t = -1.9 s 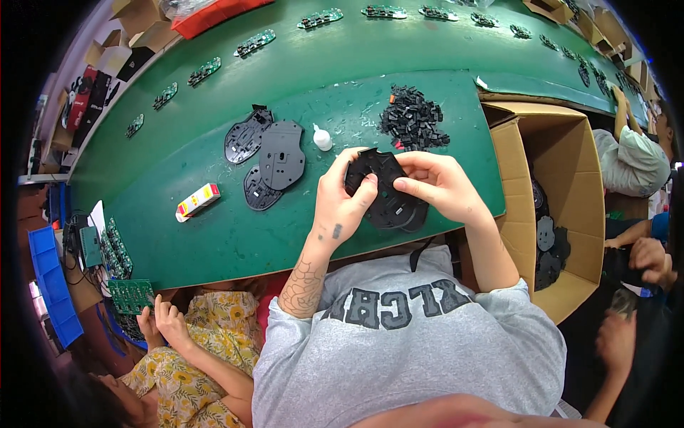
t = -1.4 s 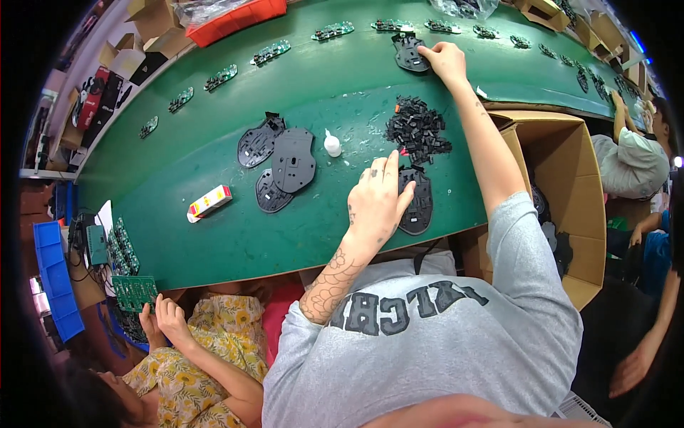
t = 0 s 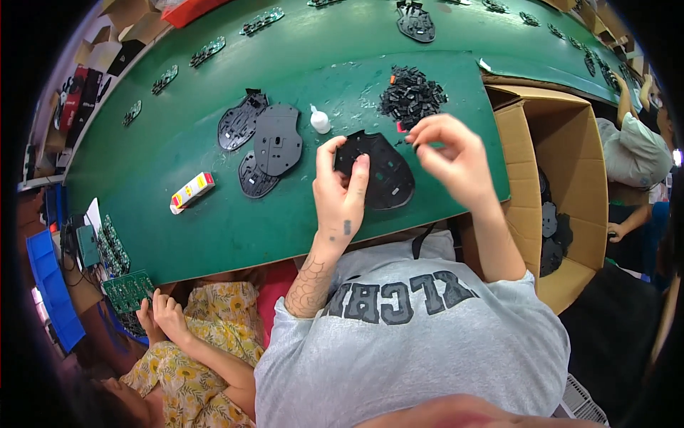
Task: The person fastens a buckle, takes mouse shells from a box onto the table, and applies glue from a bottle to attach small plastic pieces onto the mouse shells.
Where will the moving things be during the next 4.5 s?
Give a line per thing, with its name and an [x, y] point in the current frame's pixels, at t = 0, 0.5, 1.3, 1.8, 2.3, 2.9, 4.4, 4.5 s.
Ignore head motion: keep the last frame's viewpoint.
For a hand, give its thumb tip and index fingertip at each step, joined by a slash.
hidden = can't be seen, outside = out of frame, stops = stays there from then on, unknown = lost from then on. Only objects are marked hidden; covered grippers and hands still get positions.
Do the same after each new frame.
black mouse shell: [416, 22] [416, 22] [416, 22] [426, 22] [433, 24] [440, 26] [452, 26] [452, 25]
black mouse shell: [378, 171] [379, 172] [346, 21] [362, 16] stops
left hand: [363, 159]/[345, 142] [377, 162]/[357, 141] [313, 222]/[295, 197] [317, 219]/[313, 199] [319, 220]/[316, 201] stops
right hand: [420, 144]/[421, 137] [401, 168]/[405, 156] [361, 22]/[375, 23] [432, 28]/[426, 23] [445, 18]/[448, 16] [456, 22]/[459, 24] [470, 35]/[466, 27] [469, 36]/[466, 27]

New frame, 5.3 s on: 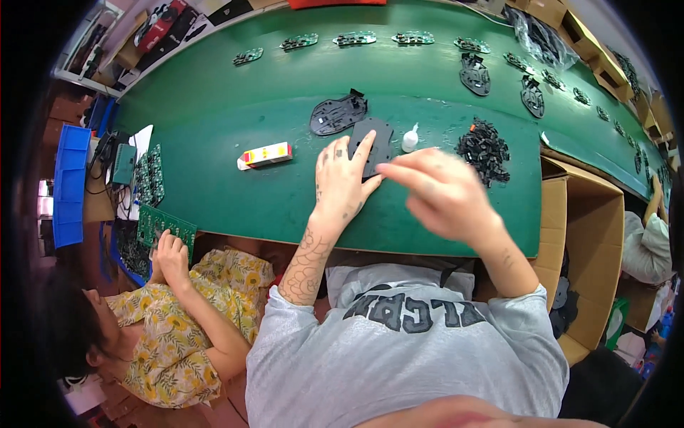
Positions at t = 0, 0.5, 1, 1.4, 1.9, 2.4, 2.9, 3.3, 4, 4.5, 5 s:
black mouse shell: [372, 146] [447, 223] [465, 216] stops
black mouse shell: [338, 113] [338, 113] [338, 113] [357, 185] [380, 205] stops
small black plastic piece: hidden hidden hidden [473, 182] [479, 233] [475, 236] [473, 238] hidden hidden hidden hidden
left hand: [374, 176]/[367, 130] [377, 222]/[365, 189] [359, 168]/[349, 137] [365, 223]/[361, 194] [442, 266]/[460, 254] [443, 263]/[461, 251] [444, 263]/[461, 251] [440, 261]/[463, 250] [410, 258]/[426, 251] [417, 259]/[428, 253] [418, 259]/[428, 252]
right hand: [423, 185]/[402, 159] [456, 222]/[463, 206] [488, 188]/[491, 181] [481, 194]/[483, 188] [484, 239]/[487, 233] [480, 245]/[480, 237] [477, 241]/[481, 235] [475, 180]/[474, 173] [464, 180]/[462, 174] [441, 243]/[443, 235] [460, 181]/[463, 175]

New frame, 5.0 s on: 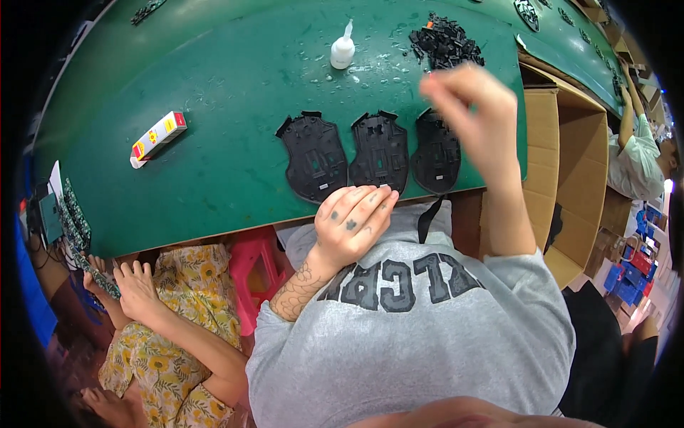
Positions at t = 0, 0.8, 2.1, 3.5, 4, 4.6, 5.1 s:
white glue bottle: [342, 50] [342, 50] [524, 150] [463, 191] [457, 192] [443, 195] [378, 193]
left hand: [382, 206]/[394, 197] [340, 205]/[352, 194] [335, 211]/[346, 201] [377, 221]/[396, 205] [374, 221]/[394, 204] [360, 226]/[374, 221] [331, 216]/[343, 204]
right hand: [423, 101]/[426, 92] [360, 174]/[354, 164] [530, 149]/[513, 142] [431, 181]/[449, 175] [425, 180]/[444, 176] [410, 184]/[427, 174] [346, 191]/[365, 173]

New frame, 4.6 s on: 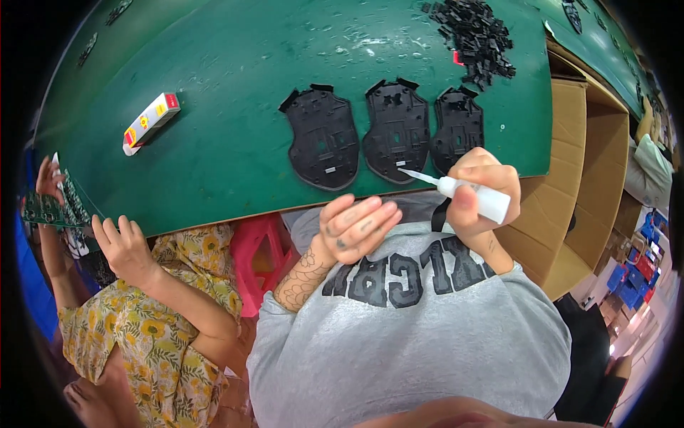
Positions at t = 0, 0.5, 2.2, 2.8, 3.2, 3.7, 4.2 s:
black mouse shell: [397, 131] [397, 131] [397, 131] [397, 131] [397, 131] [397, 131] [404, 145]
black mouse shell: [322, 137] [322, 137] [300, 146] [385, 136] [440, 123] [466, 14] outside
white glue bottle: [478, 199] [408, 189] [337, 7] stops
left hand: [380, 215]/[396, 210] [348, 201]/[362, 189] [261, 144]/[225, 128] [338, 138]/[295, 80] [398, 122]/[373, 58] [427, 123]/[357, 23] [391, 121]/[377, 91]
right hand: [441, 180]/[462, 170] [368, 181]/[392, 164] [397, 9]/outside [459, 40]/[452, 27] [436, 95]/[444, 81] [480, 3]/[472, 1] outside

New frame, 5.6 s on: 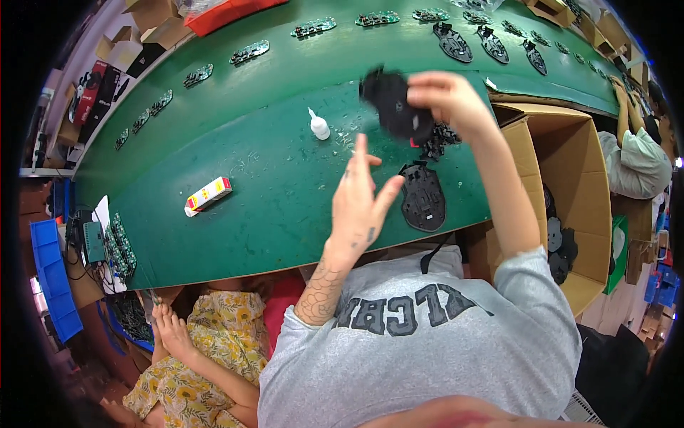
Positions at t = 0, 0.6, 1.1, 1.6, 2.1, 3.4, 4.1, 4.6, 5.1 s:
black mouse shell: [422, 197] [378, 218] [360, 182] [366, 180] [339, 45] [347, 48] stops
black mouse shell: [395, 105] [407, 39] stops
black mouse shell: hidden hidden hidden hidden hidden hidden [307, 211] [275, 144] [275, 144]
black mouse shell: hidden hidden hidden hidden hidden hidden [351, 167] [332, 158] [326, 174]
black mouse shell: hidden hidden hidden hidden hidden hidden [382, 226] [366, 196] [366, 196]
black mouse shell: hidden hidden hidden hidden hidden hidden [394, 184] [384, 165] [429, 191]
left hand: [398, 180]/[365, 140] [367, 203]/[347, 182] [350, 177]/[331, 159] [361, 176]/[327, 148] [358, 210]/[328, 170] [368, 222]/[374, 210] [306, 212]/[307, 186] [310, 204]/[292, 174] [325, 202]/[328, 178]
right hand: [408, 96]/[402, 84] [401, 79]/[397, 75] [387, 137]/[385, 130] [379, 151]/[373, 144] [350, 42]/[375, 53] [546, 199]/[552, 191] [397, 203]/[392, 166] [408, 180]/[402, 162] [411, 154]/[403, 140]

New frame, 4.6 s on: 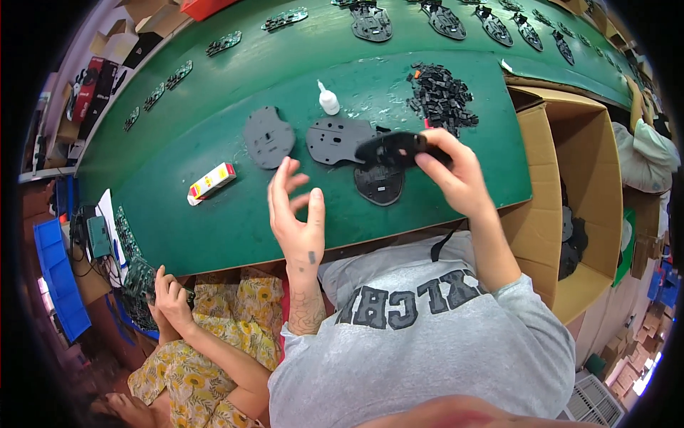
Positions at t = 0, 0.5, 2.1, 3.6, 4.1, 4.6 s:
black mouse shell: [340, 141] [335, 158] [318, 211] stops
black mouse shell: [395, 149] [445, 177] stops
left hand: [318, 190]/[299, 159] [334, 187]/[336, 162] unknown
right hand: [420, 164]/[414, 146] [423, 137]/[414, 122] [454, 203]/[455, 196] [413, 208]/[407, 198] stops

